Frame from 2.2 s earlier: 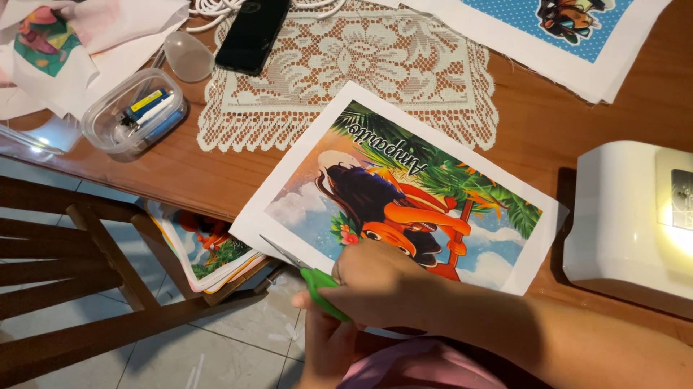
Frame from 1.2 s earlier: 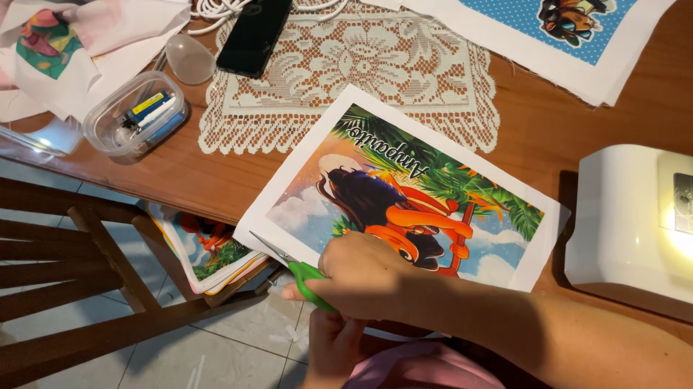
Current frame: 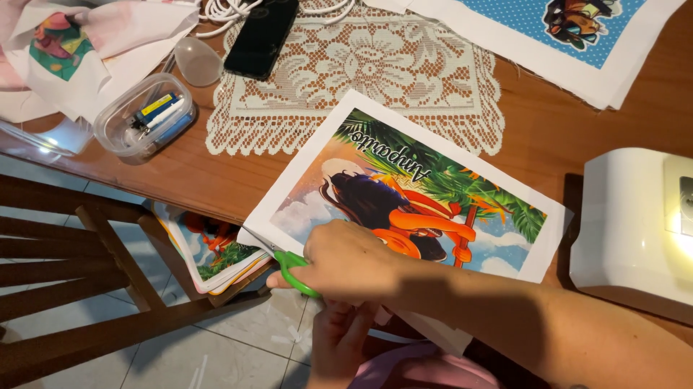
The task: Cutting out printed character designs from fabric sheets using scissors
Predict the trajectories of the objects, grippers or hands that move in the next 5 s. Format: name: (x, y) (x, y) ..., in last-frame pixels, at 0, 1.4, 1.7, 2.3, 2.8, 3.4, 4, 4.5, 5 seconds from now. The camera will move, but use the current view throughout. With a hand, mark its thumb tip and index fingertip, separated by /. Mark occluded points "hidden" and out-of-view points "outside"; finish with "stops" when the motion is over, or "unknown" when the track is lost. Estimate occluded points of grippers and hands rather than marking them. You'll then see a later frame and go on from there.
green-handled scissors: (280, 257) (441, 94) (504, 199) (494, 290) (452, 289) (455, 295) (459, 298) (465, 299) (468, 299)
Moana "Amparito" printed fabric sheet: (405, 216) (381, 167) (381, 167) (385, 184) (381, 195) (379, 197) (381, 200) stops
thin white fabric strip: (428, 327) (422, 351) stops
left hand: (373, 302)/(379, 310) (293, 308)/(281, 295) (357, 282)/(366, 276) (394, 285)/(401, 271) (397, 285)/(409, 279) (398, 284)/(394, 290) (403, 288)/(400, 292) (405, 289)/(379, 299) (410, 299)/(403, 295)
right hand: (268, 281)/(340, 283) (408, 119)/(414, 130) (480, 240)/(472, 239) (489, 336)/(510, 315) (456, 337)/(499, 308) (456, 333)/(506, 315) (457, 333)/(509, 321) (473, 323)/(518, 314) (495, 317)/(526, 307)

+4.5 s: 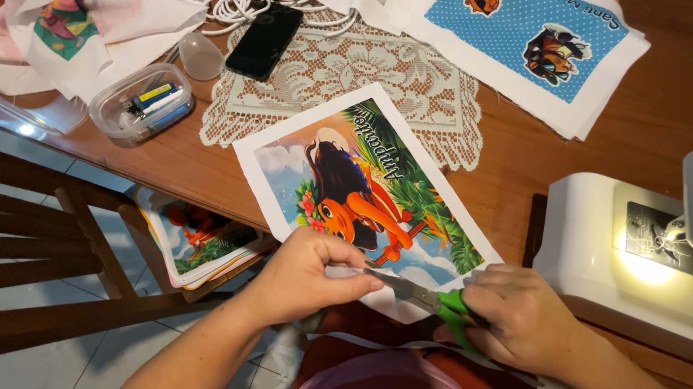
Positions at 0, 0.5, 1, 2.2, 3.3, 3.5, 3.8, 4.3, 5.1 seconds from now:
green-handled scissors: (435, 300) (439, 302) (438, 302) (429, 375) (430, 268) (420, 264) (410, 268) (414, 274) (420, 280)
Moana "Amparito" printed fabric sheet: (364, 200) (365, 204) (366, 204) (359, 174) (360, 185) (360, 185) (359, 186) (361, 190) (358, 201)
left hand: (380, 285)/(355, 292) (384, 295)/(378, 291) (385, 300)/(382, 300) (353, 148)/(379, 118) (360, 246)/(368, 247) (360, 254)/(374, 252) (361, 269)/(377, 264) (373, 275)/(377, 276) (366, 274)/(360, 283)
right hand: (441, 323)/(483, 317) (462, 320)/(491, 312) (469, 322)/(491, 307) (439, 367)/(465, 388) (435, 311)/(465, 282) (424, 307)/(461, 277) (413, 313)/(442, 272) (417, 314)/(457, 283) (429, 313)/(468, 294)

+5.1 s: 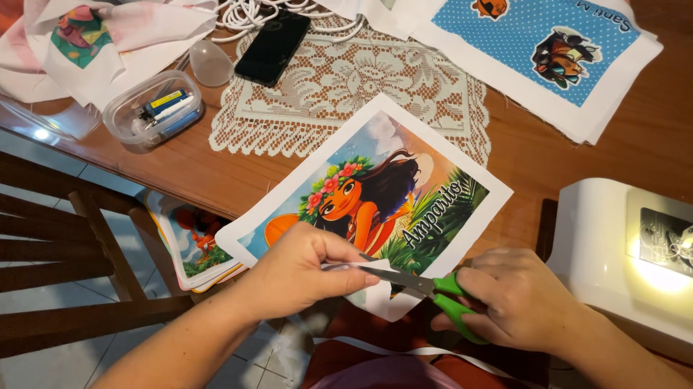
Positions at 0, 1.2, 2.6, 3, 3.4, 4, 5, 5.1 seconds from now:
green-handled scissors: (429, 287) (430, 295) (443, 381) (445, 375) (477, 385) (490, 363) (447, 307) (447, 307)
Moana "Amparito" printed fabric sheet: (366, 207) (368, 213) (379, 214) (386, 188) (378, 178) (375, 193) (369, 208) (369, 208)
left hand: (374, 281)/(368, 289) (386, 304)/(385, 302) (357, 251)/(357, 226) (369, 183)/(418, 138) (409, 326)/(458, 265) (413, 304)/(425, 294) (402, 294)/(411, 291) (402, 294)/(408, 294)
right hand: (438, 321)/(478, 302) (442, 323)/(485, 299) (457, 367)/(483, 381) (453, 372)/outside outside (515, 387)/outside (449, 352)/(494, 331) (446, 354)/(499, 334)

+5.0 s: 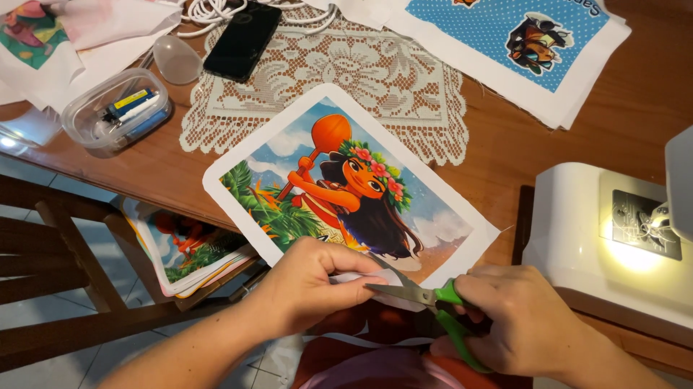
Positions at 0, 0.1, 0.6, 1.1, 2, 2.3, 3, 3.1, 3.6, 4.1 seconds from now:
green-handled scissors: (430, 298) (430, 298) (435, 305) (435, 307) (434, 306) (434, 304) (452, 364) (465, 376) (461, 377) (484, 370)
Moana "Amparito" printed fabric sheet: (346, 203) (346, 203) (350, 207) (350, 212) (350, 214) (353, 215) (353, 217) (355, 216) (362, 179) (372, 166)
left hand: (382, 289)/(393, 285) (383, 289)/(390, 289) (376, 294)/(382, 296) (378, 303)/(374, 305) (383, 308)/(367, 315) (386, 306)/(363, 318) (374, 314)/(373, 316) (369, 311)/(371, 304) (353, 172)/(395, 146) (377, 275)/(410, 269)
right hand: (433, 343)/(476, 320) (430, 346)/(481, 322) (460, 323)/(482, 322) (451, 329)/(478, 327) (453, 327)/(496, 319) (452, 325)/(493, 312) (451, 366)/(486, 380) (464, 381)/outside (458, 378)/outside (496, 367)/(542, 385)

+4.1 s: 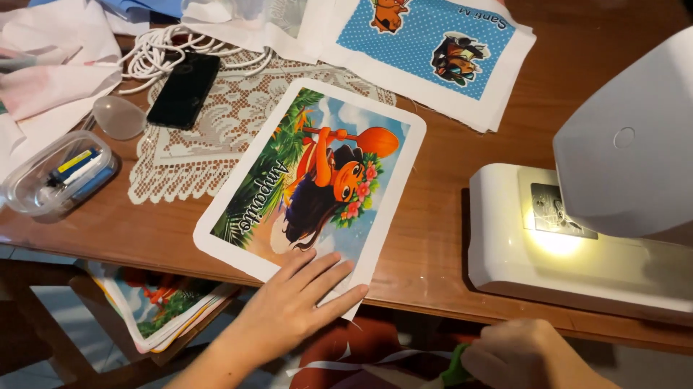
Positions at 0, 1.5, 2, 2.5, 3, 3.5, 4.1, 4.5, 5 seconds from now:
green-handled scissors: (450, 373) (380, 290) (384, 294) (385, 297) (386, 300) (388, 300) (386, 313) (410, 342) (433, 368)
Moana "Amparito" printed fabric sheet: (314, 192) (310, 213) (310, 219) (313, 222) (313, 223) (315, 226) (319, 227) (326, 233) (333, 203)
left hand: (334, 296)/(363, 286) (325, 295)/(337, 291) (325, 296)/(294, 313) (330, 302)/(328, 309) (331, 308)/(325, 313) (337, 311)/(327, 315) (330, 318)/(340, 308) (343, 299)/(356, 292) (364, 228)/(373, 195)
right hand: (462, 367)/(504, 377) (392, 333)/(424, 298) (397, 326)/(424, 304) (395, 333)/(432, 309) (398, 335)/(432, 306) (409, 320)/(430, 300) (403, 320)/(430, 314) (457, 382)/(466, 382) (443, 370)/(452, 382)

